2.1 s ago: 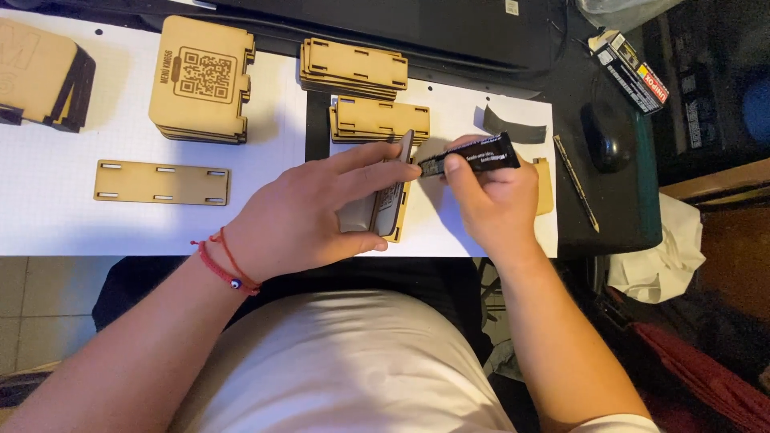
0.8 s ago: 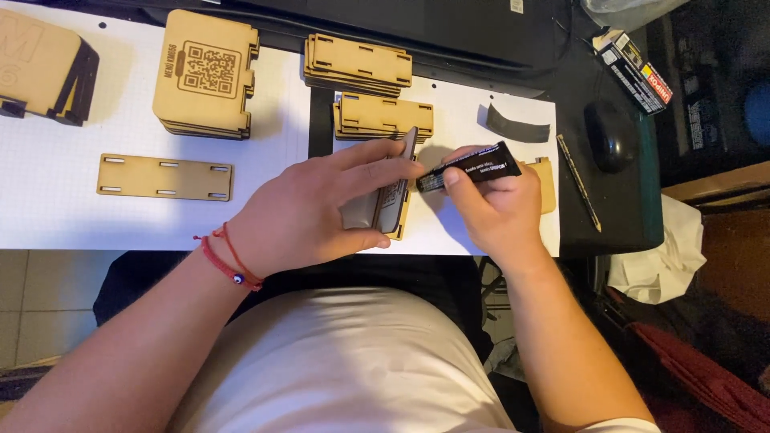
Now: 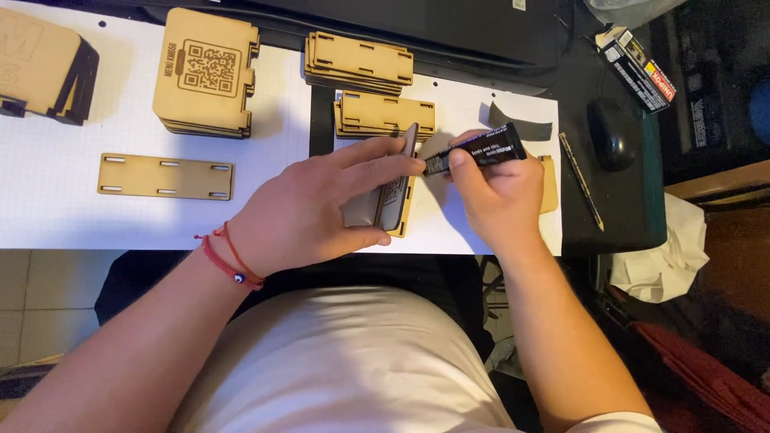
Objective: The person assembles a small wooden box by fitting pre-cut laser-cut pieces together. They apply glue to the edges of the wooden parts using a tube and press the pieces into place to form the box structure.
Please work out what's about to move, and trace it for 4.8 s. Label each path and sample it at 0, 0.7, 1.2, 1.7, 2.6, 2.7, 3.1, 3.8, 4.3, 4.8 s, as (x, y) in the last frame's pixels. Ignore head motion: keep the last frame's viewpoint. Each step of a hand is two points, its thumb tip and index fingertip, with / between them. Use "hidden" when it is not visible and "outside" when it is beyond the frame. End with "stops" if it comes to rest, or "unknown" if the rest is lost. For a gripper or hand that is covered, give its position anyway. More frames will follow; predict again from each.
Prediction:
black glue tube: (474, 150) (470, 189) (466, 199) (466, 195) (470, 191) (473, 202) (467, 212) (488, 191) (474, 174) (473, 144)
right hand: (455, 151)/(451, 151) (449, 189)/(449, 185) (447, 197)/(445, 191) (448, 192)/(447, 189) (452, 189)/(449, 186) (454, 200)/(450, 195) (446, 212)/(442, 206) (466, 187)/(460, 185) (459, 171)/(456, 168) (456, 142)/(448, 148)

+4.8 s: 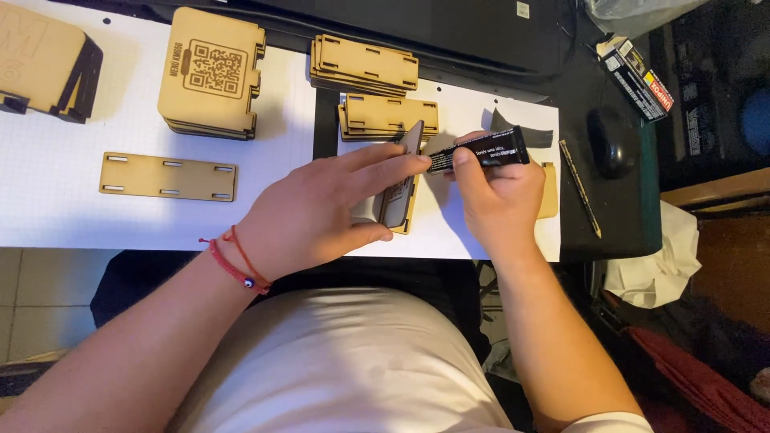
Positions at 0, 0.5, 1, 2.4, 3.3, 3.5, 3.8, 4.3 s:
black glue tube: (478, 150) (499, 147) (487, 147) (735, 250) (683, 350) (657, 340) stops
tabbed wooden panel with engraved lettering: (547, 190) (547, 190) (547, 190) (631, 202) (584, 316) stops
wooden QR-code panel joined to slotted base: (401, 183) (399, 183) (403, 188) (416, 184) stops
left hand: (386, 237)/(420, 164) (386, 236)/(418, 165) (385, 237)/(424, 170) (557, 217)/(550, 202) (523, 310)/(516, 316) (523, 314)/(506, 317) stops
right hand: (461, 148)/(453, 154) (481, 142)/(479, 138) (473, 145)/(468, 144) (750, 262)/(734, 238) (656, 342)/(648, 317) (629, 330)/(629, 310) stops

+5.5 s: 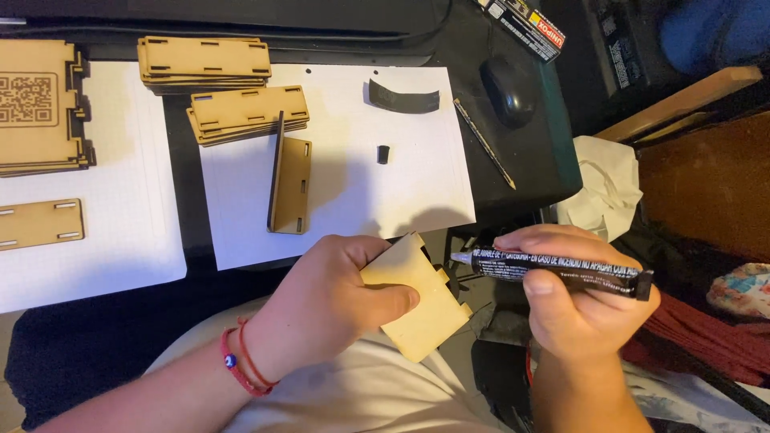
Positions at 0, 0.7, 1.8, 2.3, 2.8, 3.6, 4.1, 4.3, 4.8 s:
black glue tube: (553, 269) (510, 258) (578, 244) (558, 320) (552, 315) (594, 327) (670, 336) (614, 383) (556, 353)
tabbed wooden panel with engraved lettering: (415, 297) (414, 305) (416, 301) (416, 293) (416, 290) (413, 286) (430, 265) (427, 258) (422, 258)
left hand: (411, 295)/(404, 301) (409, 303)/(391, 309) (411, 302)/(393, 309) (410, 290)/(407, 298) (411, 288)/(405, 297) (411, 284)/(401, 294) (421, 304)/(423, 308) (432, 302)/(414, 324) (424, 302)/(413, 323)
right hand: (528, 271)/(528, 247) (479, 254)/(481, 231) (559, 247)/(554, 221) (526, 314)/(525, 293) (522, 312)/(522, 292) (561, 325)/(555, 299) (643, 345)/(642, 306) (586, 393)/(579, 341) (527, 356)/(522, 318)

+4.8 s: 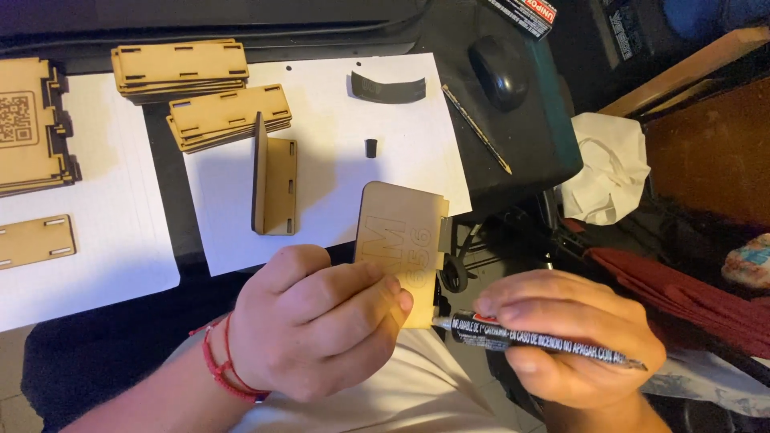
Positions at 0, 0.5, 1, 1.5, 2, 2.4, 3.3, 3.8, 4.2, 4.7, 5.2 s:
black glue tube: (538, 342) (540, 329) (563, 312) (550, 281) (548, 265) (549, 259) (556, 237) (577, 246) (593, 176) (615, 126) (526, 278)
tabbed wooden panel with engraved lettering: (398, 253) (400, 254) (400, 260) (402, 266) (403, 270) (403, 272) (401, 278) (406, 280) (392, 277) (232, 227) (375, 213)
left hand: (403, 297)/(392, 319) (402, 304)/(394, 322) (403, 305)/(394, 324) (406, 307)/(392, 330) (408, 312)/(397, 331) (406, 314)/(397, 333) (405, 322)/(395, 339) (409, 318)/(388, 341) (399, 318)/(379, 338) (223, 235)/(184, 235) (353, 227)/(319, 232)
right hand: (508, 347)/(504, 308) (508, 337)/(506, 302) (529, 313)/(528, 283) (525, 284)/(521, 258) (527, 268)/(524, 241) (527, 257)/(525, 234) (532, 237)/(531, 214) (548, 242)/(543, 217) (586, 181)/(581, 156) (606, 198)/(599, 147) (517, 312)/(508, 326)

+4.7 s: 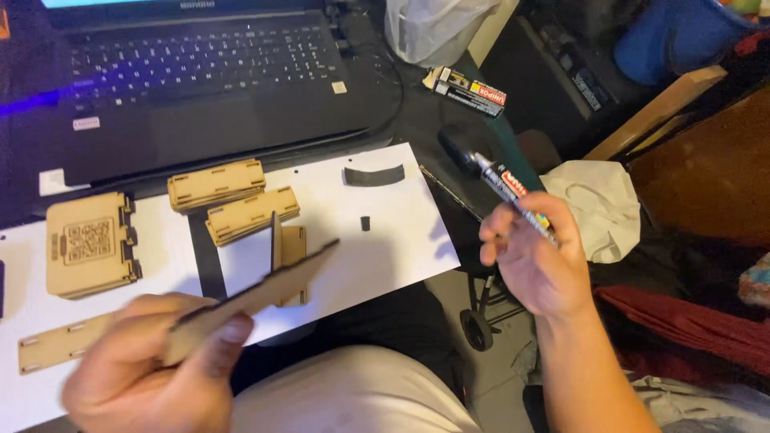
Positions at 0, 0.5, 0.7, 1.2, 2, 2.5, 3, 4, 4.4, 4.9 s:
black glue tube: (515, 196) (462, 314) (488, 279) (424, 205) (387, 198) stops
tabbed wooden panel with engraved lettering: (253, 301) (357, 278) (309, 260) (357, 278) (410, 283) (417, 274) (371, 254) (343, 236) (332, 245) (307, 254)
wooden QR-code panel joined to slotted base: (288, 250) (288, 250) (288, 250) (288, 250) (288, 250) (288, 250) (288, 250) (243, 265) (240, 266) (236, 263)
left hand: (247, 307)/(220, 310) (342, 291)/(317, 297) (296, 277)/(271, 281) (329, 283)/(331, 267) (376, 298)/(366, 325) (385, 307)/(382, 322) (311, 341)/(323, 332) (253, 295)/(251, 270) stops
right hand: (537, 245)/(524, 207) (479, 346)/(475, 360) (492, 305)/(488, 314) (440, 233)/(426, 232) (441, 253)/(436, 243) (436, 293)/(443, 265) (394, 265)/(384, 254) (361, 220)/(358, 216) (362, 256)/(342, 232) (332, 306)/(321, 238)

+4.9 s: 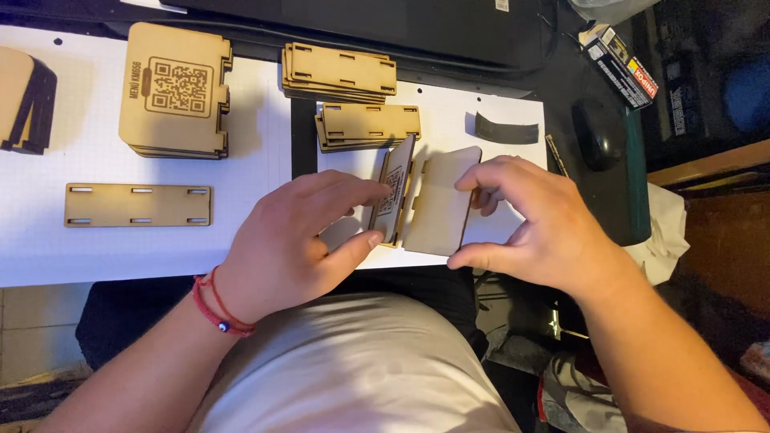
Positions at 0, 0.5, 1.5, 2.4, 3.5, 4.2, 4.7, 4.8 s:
tabbed wooden panel with engraved lettering: (440, 202) (430, 197) (427, 199) (425, 198) (416, 195) (431, 195) (420, 199) (409, 198)
wooden QR-code panel joined to slotted base: (391, 192) (390, 190) (392, 190) (391, 189) (391, 189) (403, 192) (394, 191) (376, 181)
left hand: (378, 234)/(385, 194) (375, 229)/(382, 194) (375, 228)/(381, 193) (369, 230)/(400, 198) (376, 246)/(399, 211) (395, 244)/(408, 189) (396, 202)/(382, 191) (366, 188)/(366, 193)
right hand: (454, 271)/(464, 190) (439, 263)/(448, 189) (436, 266)/(443, 191) (433, 268)/(441, 190) (416, 262)/(423, 183) (483, 218)/(490, 165) (463, 210)/(444, 177) (474, 210)/(457, 172)

